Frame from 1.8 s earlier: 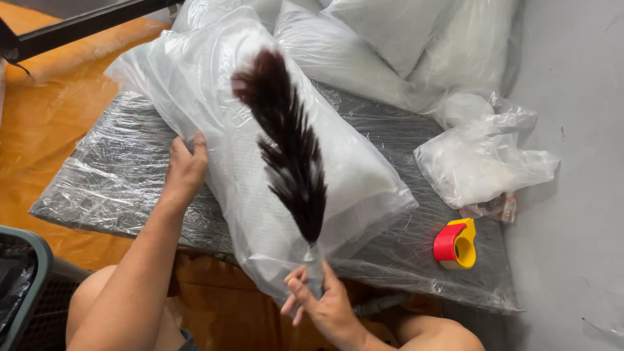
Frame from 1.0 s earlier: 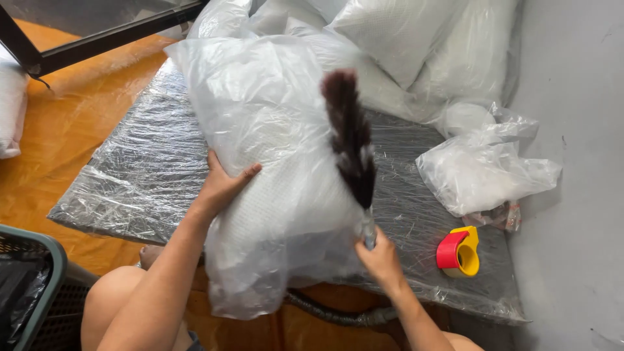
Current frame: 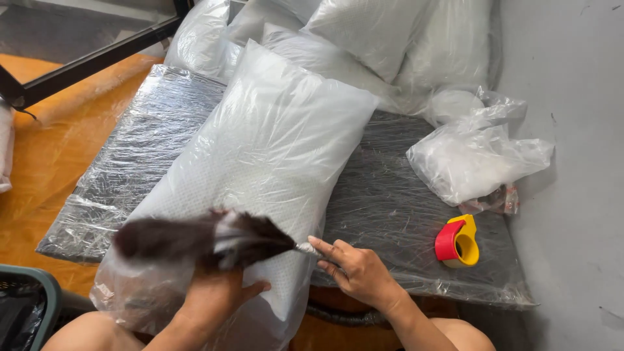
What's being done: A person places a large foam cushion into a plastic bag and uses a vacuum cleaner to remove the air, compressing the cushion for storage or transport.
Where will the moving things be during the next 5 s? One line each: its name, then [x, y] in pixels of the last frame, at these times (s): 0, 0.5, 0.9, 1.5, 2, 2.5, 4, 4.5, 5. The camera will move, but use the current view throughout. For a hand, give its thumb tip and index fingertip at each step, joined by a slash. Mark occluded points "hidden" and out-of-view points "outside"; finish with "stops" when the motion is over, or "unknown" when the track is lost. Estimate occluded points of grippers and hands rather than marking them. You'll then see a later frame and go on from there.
white cushion in clear plastic bag: [252, 185] [248, 187] [256, 187] [267, 188] [276, 180] [269, 187] [264, 168] [260, 176] [260, 190]
dark feather duster: [239, 241] [345, 128] [388, 143] [341, 119] [356, 82] [294, 119] [317, 271] [330, 270] [351, 230]
left hand: [268, 288]/[243, 224] [265, 273]/[233, 211] [171, 199]/[132, 204] [167, 201]/[161, 197] [197, 202]/[190, 199] [175, 195]/[162, 197] [195, 210]/[166, 205] [197, 231]/[169, 223] [199, 231]/[169, 224]
right hand: [330, 251]/[325, 223] [382, 197]/[389, 178] [389, 198]/[396, 190] [358, 171]/[361, 155] [365, 111]/[371, 104] [336, 170]/[338, 153] outside/[384, 345] outside [388, 348]/[391, 317]

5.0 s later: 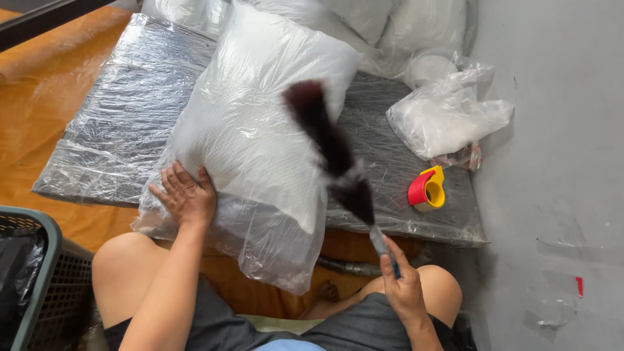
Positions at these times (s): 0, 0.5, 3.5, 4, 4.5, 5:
white cushion in clear plastic bag: [258, 141] [257, 145] [260, 151] [260, 151] [260, 151] [285, 146]
dark feather duster: [343, 177] [341, 104] [357, 168] stops
right hand: [373, 265]/[376, 243] [371, 155]/[376, 142] unknown

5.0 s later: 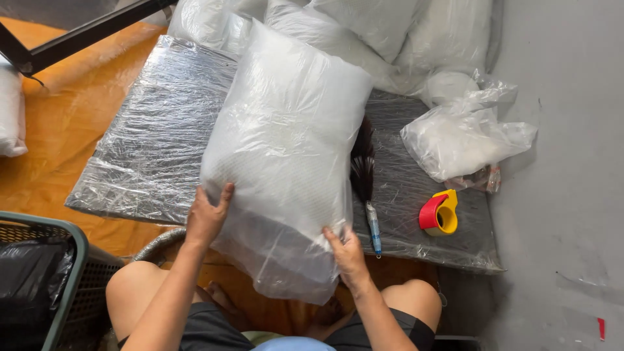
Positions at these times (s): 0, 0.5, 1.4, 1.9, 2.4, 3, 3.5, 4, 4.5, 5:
white cushion in clear plastic bag: [290, 151] [306, 149] [298, 156] [297, 164] [293, 163] [295, 156] [302, 152] [311, 157] [310, 164] [312, 168]
dark feather duster: [364, 177] hidden hidden [391, 144] [336, 191] [327, 187] [395, 161] [389, 160] stops
left hand: [234, 187]/[206, 188] [256, 217]/[223, 205] [197, 255]/[196, 233] [210, 275]/[218, 254] [205, 276]/[210, 262] [205, 275]/[211, 265] [207, 248]/[207, 235] [269, 203]/[249, 201] [250, 228]/[227, 220] [251, 285]/[223, 250]
right hand: [322, 228]/[325, 218] [364, 240]/[364, 232] [378, 234]/[386, 217] [397, 217]/[396, 216] [368, 263]/[373, 251] [367, 251]/[371, 243] [390, 207]/[410, 193] [364, 216]/[365, 218] [424, 251]/[417, 248] [433, 273]/[450, 285]

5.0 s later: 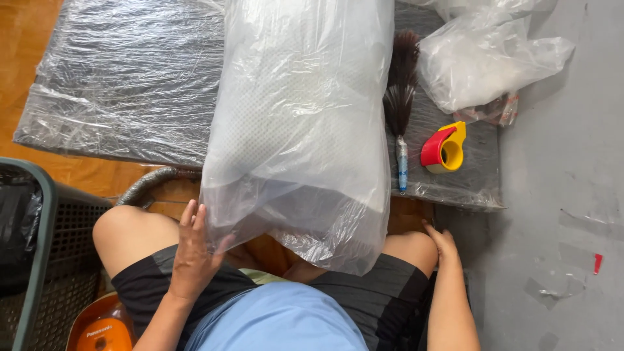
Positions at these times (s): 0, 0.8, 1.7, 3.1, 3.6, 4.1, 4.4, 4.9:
white cushion in clear plastic bag: [300, 112] [296, 107] [300, 96] [296, 100] [299, 102] [302, 101] [317, 98] [316, 100]
gray vacuum hose: [156, 177] [437, 216] [362, 229] [281, 257] [289, 250] [291, 259] [297, 258] [295, 251]
left hand: [237, 243]/[201, 208] [211, 169]/[211, 153] [229, 105]/[240, 104] [227, 205]/[204, 186] [229, 189]/[222, 197] [245, 203]/[252, 190] [272, 214]/[288, 191] [274, 199]/[266, 183]
right hand: [427, 222]/[443, 233] [419, 212]/[434, 212] [340, 226]/[360, 214] [219, 225]/[248, 193] [236, 219]/[268, 191] [263, 227]/[265, 208] [287, 246]/[280, 227] [290, 238]/[296, 196]

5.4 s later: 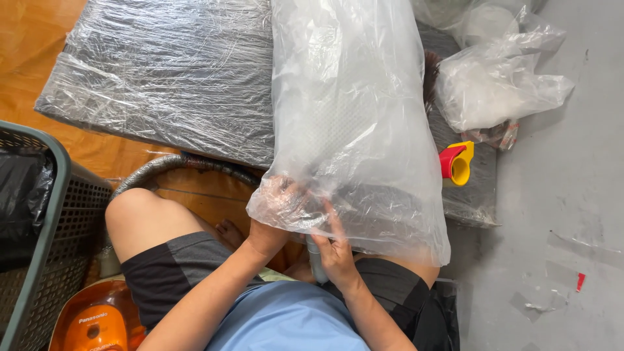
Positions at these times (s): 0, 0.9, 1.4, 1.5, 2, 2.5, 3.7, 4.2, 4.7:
gray vacuum hose: [316, 253] [315, 249] [313, 250] [314, 250] [314, 250] [309, 246] [305, 247] [307, 250] [321, 229]
left hand: [304, 202]/[307, 193] [300, 207]/[299, 199] [304, 210]/[303, 203] [306, 215]/[305, 207] [316, 238]/[306, 206] [312, 231]/[305, 202] [308, 225]/[301, 212] [314, 231]/[308, 212] [260, 182]/[253, 193]
right hand: [313, 231]/[323, 199] [306, 214]/[320, 198] [306, 211]/[327, 202] [302, 211]/[327, 197] [314, 211]/[329, 204] [326, 203]/[328, 198] [302, 243]/[326, 211] [309, 238]/[328, 216] [315, 229]/[330, 218]

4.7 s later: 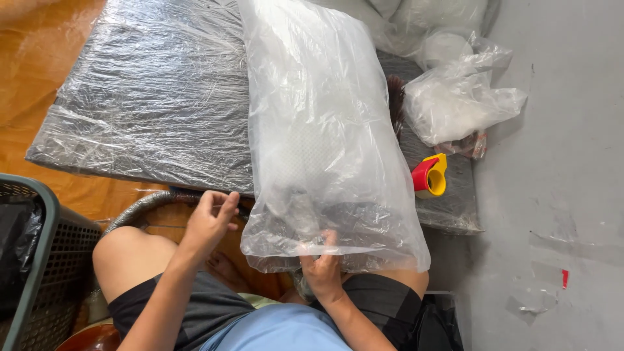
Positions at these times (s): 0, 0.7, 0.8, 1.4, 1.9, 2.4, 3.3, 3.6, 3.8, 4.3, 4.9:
white cushion in clear plastic bag: [324, 132] [330, 113] [332, 101] [329, 106] [329, 119] [312, 121] [303, 130] stops
gray vacuum hose: [306, 244] [323, 243] [320, 241] [337, 255] [340, 269] [332, 275] stops
left hand: [243, 204]/[239, 216] [289, 144]/[279, 147] [305, 134]/[291, 128] [400, 194]/[395, 167] [288, 183]/[269, 188] [243, 178]/[217, 176] [298, 244]/[305, 233] [296, 249]/[303, 232] [264, 250]/[266, 235] [260, 213]/[261, 194] [242, 223]/[239, 208]
right hand: [300, 244]/[314, 233] [315, 207]/[351, 171] [318, 195]/[348, 166] [374, 194]/[369, 199] [364, 222]/[366, 223] [340, 234]/[354, 220] [313, 253]/[346, 224] [338, 240]/[343, 220] [343, 233]/[346, 221] [343, 236]/[342, 228] [341, 237]/[340, 229]

